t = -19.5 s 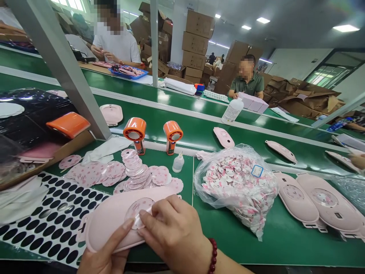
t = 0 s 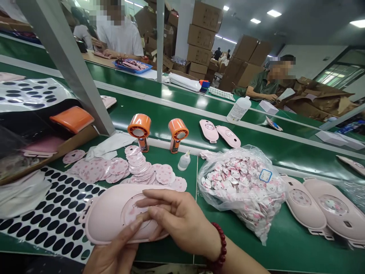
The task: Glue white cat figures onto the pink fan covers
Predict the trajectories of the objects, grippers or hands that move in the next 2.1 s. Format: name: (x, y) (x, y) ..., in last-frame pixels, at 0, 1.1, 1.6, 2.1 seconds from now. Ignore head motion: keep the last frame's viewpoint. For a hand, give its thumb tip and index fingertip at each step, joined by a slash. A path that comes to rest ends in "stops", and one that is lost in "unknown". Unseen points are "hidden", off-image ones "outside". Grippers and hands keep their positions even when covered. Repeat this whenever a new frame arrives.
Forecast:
pink fan cover: (130, 214) (140, 210) (132, 221) (122, 235)
small clear glue bottle: (184, 161) (184, 161) (184, 167) (189, 205)
left hand: (144, 222)/(133, 199) (145, 205)/(130, 187) unknown
right hand: (143, 214)/(136, 198) (154, 207)/(157, 192) (178, 169)/(186, 163) (191, 210)/(192, 189)

